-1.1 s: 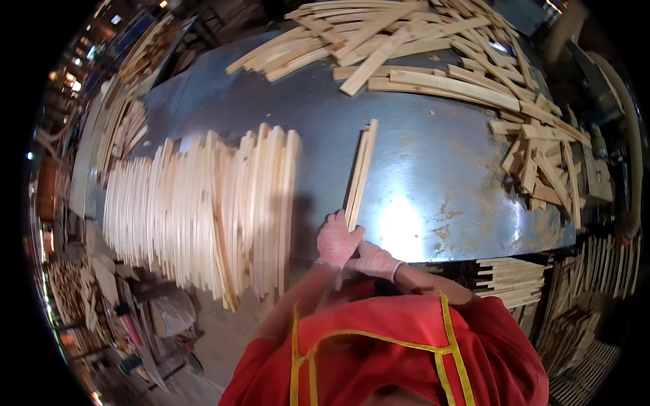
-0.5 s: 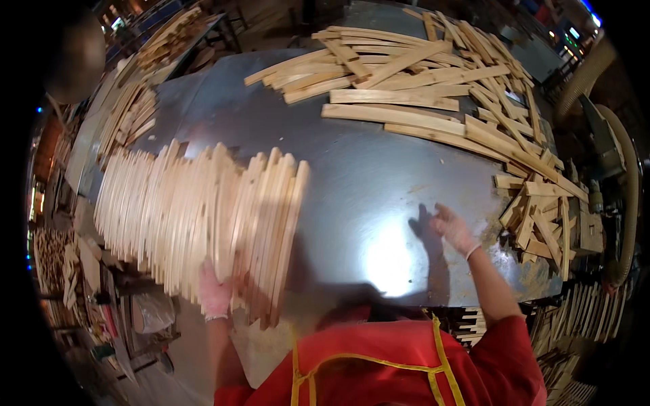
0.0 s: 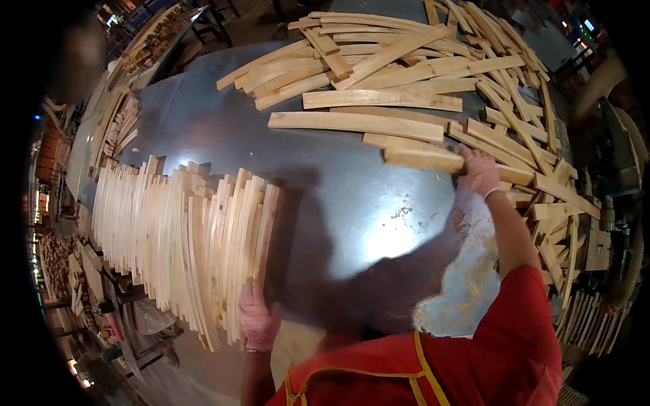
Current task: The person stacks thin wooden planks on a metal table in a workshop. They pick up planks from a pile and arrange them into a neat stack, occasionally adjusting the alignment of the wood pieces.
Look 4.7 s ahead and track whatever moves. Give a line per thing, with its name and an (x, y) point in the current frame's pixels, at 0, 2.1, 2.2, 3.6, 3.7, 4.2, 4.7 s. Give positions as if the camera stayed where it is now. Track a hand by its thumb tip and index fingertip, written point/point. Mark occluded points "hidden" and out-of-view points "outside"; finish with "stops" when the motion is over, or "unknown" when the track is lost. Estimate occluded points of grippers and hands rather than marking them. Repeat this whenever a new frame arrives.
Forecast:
pair of curved wooden planks: (457, 165) (330, 218) (327, 237) (299, 277) (288, 289) (286, 283) (286, 283)
thin wooden plank: hidden (470, 238) (470, 238) (470, 238) (470, 238) (470, 238) (411, 270)
left hand: (274, 306)/(255, 280) (293, 301)/(277, 282) (299, 301)/(281, 281) (258, 340)/(255, 333) (244, 330)/(249, 324) (233, 317)/(237, 311) (229, 306)/(238, 300)
right hand: (460, 183)/(462, 149) (376, 265)/(377, 238) (370, 276)/(371, 250) (316, 306)/(322, 278) (307, 306)/(305, 278) (459, 214)/(474, 193) (426, 265)/(443, 237)

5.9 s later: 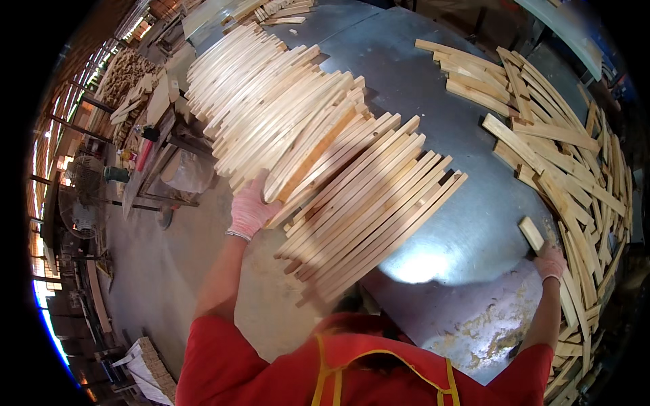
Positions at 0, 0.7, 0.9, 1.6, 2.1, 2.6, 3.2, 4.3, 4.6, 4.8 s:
thin wooden plank: (551, 266) (423, 230) (423, 230) (423, 230) hidden hidden hidden hidden hidden hidden
orange-brown wooden plank: (317, 154) (302, 158) stops
thin wooden plank: hidden (564, 284) (571, 287) (518, 281) (442, 258) (418, 236) (418, 236) hidden hidden hidden
thin wooden plank: hidden hidden hidden (558, 267) (458, 267) (425, 243) (425, 243) hidden hidden hidden
thin wooden plank: hidden hidden hidden hidden (580, 313) (580, 313) (531, 288) (427, 246) stops
thin wooden plank: hidden hidden hidden hidden hidden hidden (587, 307) (427, 247) stops
left hand: (279, 203)/(265, 169) (363, 284)/(375, 263) (348, 276)/(362, 259) (444, 280)/(459, 256) (367, 308)/(365, 298) (364, 278)/(377, 259) (431, 298)/(455, 272) (377, 285)/(386, 261) (399, 311)/(420, 292) (426, 321)/(451, 305)
right hand: (535, 262)/(548, 246) (471, 230)/(483, 219) (533, 255)/(543, 239) (551, 272)/(559, 255) (453, 261)/(454, 262) (498, 252)/(513, 238) (550, 276)/(564, 254) (471, 277)/(482, 264) (553, 328)/(558, 333) (558, 328)/(563, 328)

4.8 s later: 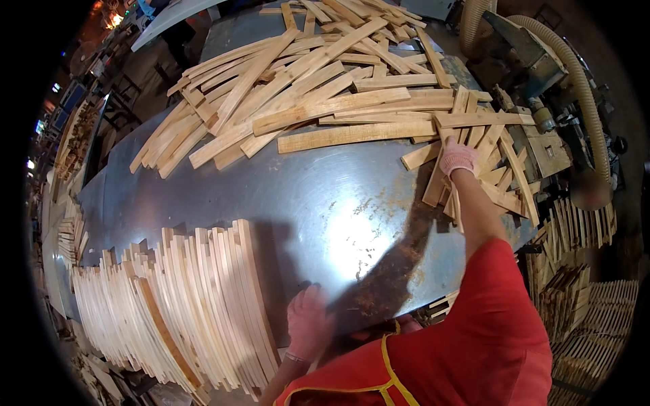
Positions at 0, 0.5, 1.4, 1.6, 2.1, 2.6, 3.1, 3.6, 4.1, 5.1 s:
thin wooden plank: (447, 154) (300, 245) (203, 339) (203, 337) hidden hidden hidden hidden hidden hidden
curved wooden plank: (355, 134) (357, 132) (342, 230) (298, 285) (276, 293) (276, 293) hidden hidden hidden hidden
tan wooden plank: hidden hidden (391, 250) (391, 250) (413, 215) (284, 304) (258, 292) (258, 292) hidden hidden
tan wooden plank: hidden hidden hidden hidden hidden hidden (398, 141) (276, 274) (272, 301) hidden
curved wooden plank: hidden hidden hidden (411, 162) (411, 162) (411, 162) (411, 162) (351, 179) (311, 264) (269, 297)
left hand: (331, 316)/(324, 291) (325, 281)/(321, 271) (244, 353)/(229, 343) (242, 354)/(235, 349) (188, 363)/(167, 360) (215, 359)/(187, 354) (291, 341)/(273, 326) (291, 340)/(281, 324) (226, 369)/(205, 357) (341, 311)/(322, 283)
right hand: (446, 156)/(452, 147) (331, 165)/(334, 138) (317, 208)/(323, 206) (275, 270)/(287, 266) (404, 209)/(425, 188) (307, 307)/(311, 276) (358, 174)/(356, 143) (361, 180)/(348, 155) (301, 193)/(314, 197) (410, 211)/(393, 186)

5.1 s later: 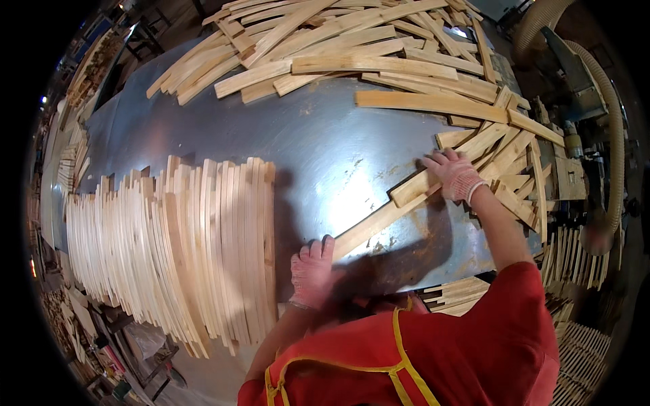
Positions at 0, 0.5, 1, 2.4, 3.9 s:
thin wooden plank: (378, 221) (310, 222) (274, 244) (275, 229) hidden
thin wooden plank: (449, 164) (377, 161) (283, 234) (283, 226) hidden
pair of curved wooden planks: hidden hidden (408, 168) (408, 168) (298, 295)
left hand: (341, 274)/(328, 241) (312, 296)/(310, 288) (300, 299)/(286, 283) (297, 296)/(291, 277) (348, 324)/(336, 302)
right hand: (433, 190)/(423, 160) (351, 161)/(352, 132) (284, 234)/(294, 215) (370, 159)/(377, 134) (332, 242)/(342, 231)

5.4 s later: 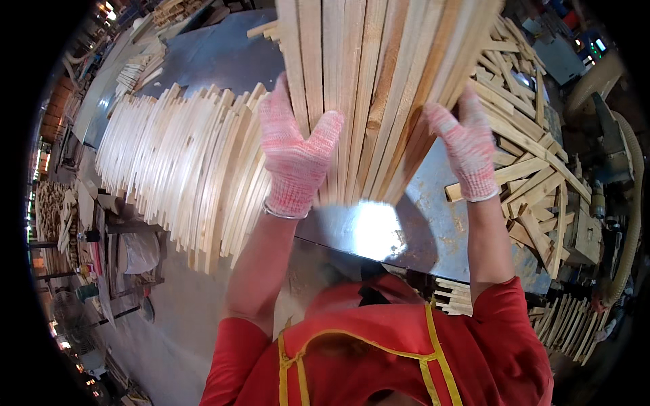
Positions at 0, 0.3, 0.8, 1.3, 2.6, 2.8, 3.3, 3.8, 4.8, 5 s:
wide bundle of wooden planks: (371, 91) (347, 207) (335, 202) (319, 189) stops
small bunch of wooden planks: hidden hidden (207, 184) (207, 184) (230, 160) (270, 184) (281, 213) (289, 223) (321, 400) (336, 405)
left hand: (337, 123)/(302, 88) (304, 199)/(299, 172) (288, 225)/(291, 211) (216, 213)/(187, 196) (235, 206)/(210, 173) (263, 235)/(244, 190) (257, 251)/(260, 210) (228, 241)/(230, 208) (303, 360)/(329, 364) (278, 367)/(298, 367)
right hand: (418, 113)/(431, 84) (383, 205)/(404, 167) (371, 230)/(378, 211) (357, 224)/(364, 206) (313, 213)/(331, 191) (346, 257)/(363, 233) (281, 250)/(270, 201) (270, 252)/(268, 210) outside outside

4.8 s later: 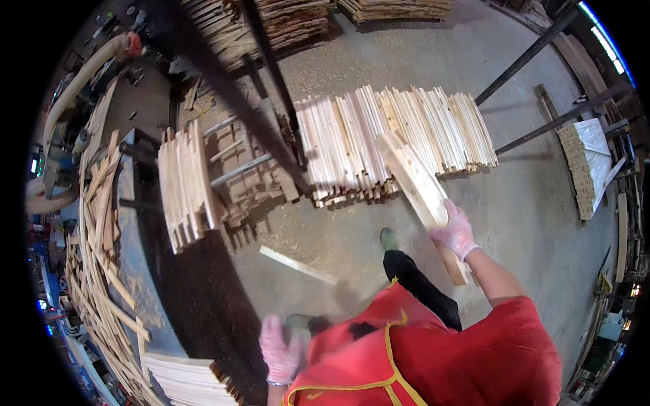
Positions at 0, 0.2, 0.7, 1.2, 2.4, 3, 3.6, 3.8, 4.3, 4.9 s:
small bunch of wooden planks: (427, 203) (434, 167) (378, 149) (346, 151) (322, 162) (317, 165) (317, 165) hidden hidden hidden
left hand: (298, 340)/(277, 317) (357, 336)/(345, 312) (388, 302)/(368, 291) (384, 312)/(368, 301) (372, 308)/(356, 302) (376, 300)/(363, 295) (355, 322)/(339, 317) (328, 358)/(312, 352) (283, 401)/(271, 399) (288, 400)/(294, 400)
right hand: (432, 233)/(447, 200) (432, 174)/(449, 156) (371, 143)/(385, 130) (330, 146)/(347, 128) (299, 148)/(307, 130) (401, 140)/(412, 139) (341, 239)/(330, 231) (279, 309)/(269, 291) unknown

